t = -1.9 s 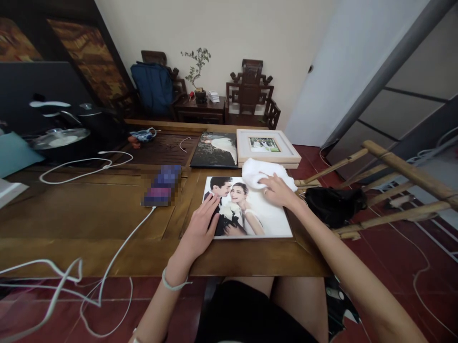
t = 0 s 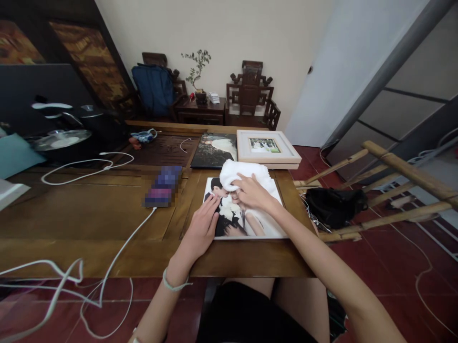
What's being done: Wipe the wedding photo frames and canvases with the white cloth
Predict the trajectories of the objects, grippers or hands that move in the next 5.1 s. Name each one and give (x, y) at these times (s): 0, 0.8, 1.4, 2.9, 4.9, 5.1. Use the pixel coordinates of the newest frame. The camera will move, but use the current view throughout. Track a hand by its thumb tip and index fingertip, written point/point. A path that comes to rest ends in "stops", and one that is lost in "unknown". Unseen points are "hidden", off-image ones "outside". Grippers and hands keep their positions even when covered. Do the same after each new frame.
white fluffy cloth: (248, 180) (255, 193) (261, 228) (262, 212) hidden (337, 208)
white wedding photo canvas with gold stand: (245, 208) (245, 208) (245, 208) (245, 209) (255, 203) (247, 208)
left hand: (217, 215)/(223, 198) (217, 215)/(221, 197) (218, 215)/(217, 193) (217, 212)/(219, 195) (212, 199)/(216, 199) (208, 200)/(214, 200)
right hand: (241, 192)/(230, 189) (247, 214)/(234, 208) (272, 262)/(258, 265) (261, 241)/(246, 239) unknown

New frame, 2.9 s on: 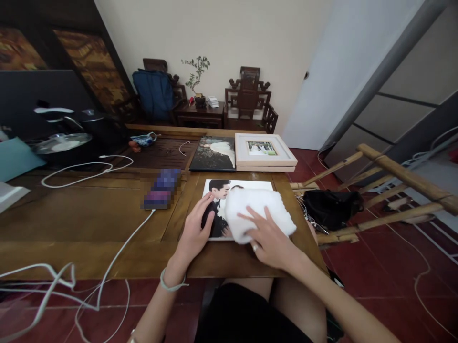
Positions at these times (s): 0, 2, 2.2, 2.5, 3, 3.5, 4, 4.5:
white fluffy cloth: (258, 213) hidden (330, 208) (293, 227) (283, 218) (283, 222) (273, 194) (282, 216)
white wedding photo canvas with gold stand: (242, 210) (251, 204) (244, 209) (242, 213) (240, 206) stops
left hand: (215, 213)/(217, 196) (210, 201)/(214, 201) (207, 201)/(212, 201) (212, 201)/(215, 204) (222, 211)/(209, 197) (220, 212)/(219, 197) (222, 215)/(222, 198) (220, 212)/(222, 197)

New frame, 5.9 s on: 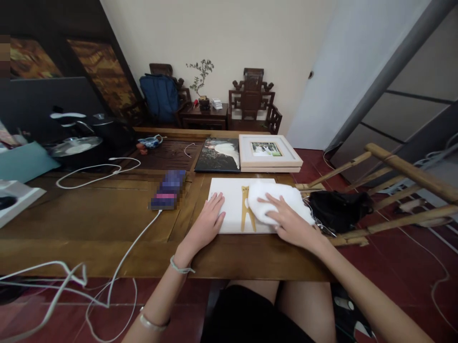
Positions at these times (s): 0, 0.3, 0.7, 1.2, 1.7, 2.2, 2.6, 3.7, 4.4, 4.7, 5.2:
white fluffy cloth: (279, 204) (267, 185) (272, 227) (257, 193) (257, 207) (254, 207) (253, 206) (239, 180) (287, 203) (291, 223) (276, 182)
right hand: (282, 225)/(264, 222) (260, 202)/(246, 196) (268, 260)/(251, 253) (251, 214)/(238, 209) (251, 231)/(237, 226) (243, 233)/(233, 226) (248, 229)/(234, 225) (231, 189)/(221, 187) (291, 223)/(277, 220) (299, 251)/(286, 252) (262, 185)/(261, 185)

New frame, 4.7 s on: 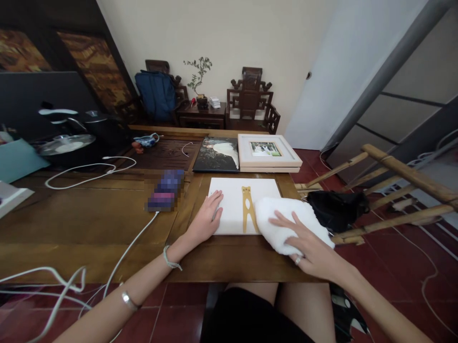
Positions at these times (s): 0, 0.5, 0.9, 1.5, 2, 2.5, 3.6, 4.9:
white fluffy cloth: (291, 224) (276, 182) (297, 230) (276, 181) (297, 238) (266, 185) (253, 188) (256, 218)
right hand: (299, 253)/(287, 254) (262, 186)/(260, 185) (300, 255)/(284, 256) (261, 183)/(259, 179) (304, 268)/(285, 269) (250, 186)/(246, 186) (242, 200)/(234, 197) (250, 241)/(235, 236)

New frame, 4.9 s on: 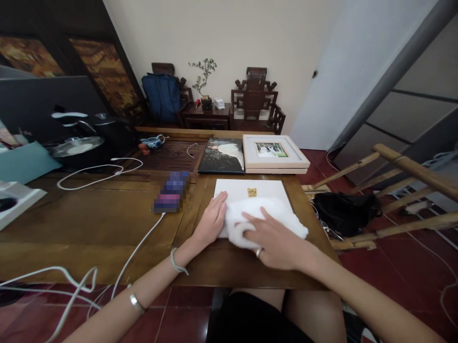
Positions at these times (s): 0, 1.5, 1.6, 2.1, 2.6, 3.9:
white fluffy cloth: (263, 222) (290, 204) (286, 191) (298, 219) (285, 191) (271, 190)
right hand: (256, 245)/(241, 240) (284, 216)/(278, 212) (276, 197)/(274, 197) (293, 237)/(283, 236) (274, 197)/(272, 195) (258, 202)/(250, 200)

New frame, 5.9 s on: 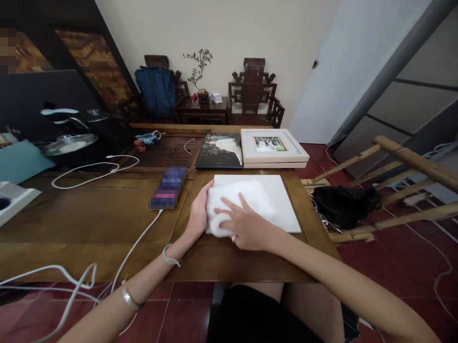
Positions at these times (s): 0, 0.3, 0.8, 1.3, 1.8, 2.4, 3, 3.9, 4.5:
white fluffy cloth: (240, 207) (262, 215) (230, 178) (284, 184) (296, 214) (286, 192) (286, 194) (265, 198) (265, 230)
left hand: (204, 193)/(214, 181) (226, 203)/(231, 192) (226, 206)/(231, 196) unknown
right hand: (235, 234)/(219, 231) (258, 238)/(247, 237) (214, 184)/(213, 183) (272, 188)/(272, 192) (288, 230)/(281, 222) (276, 200)/(275, 202) (274, 199)/(271, 196) (250, 208)/(246, 208) (263, 264)/(240, 257)

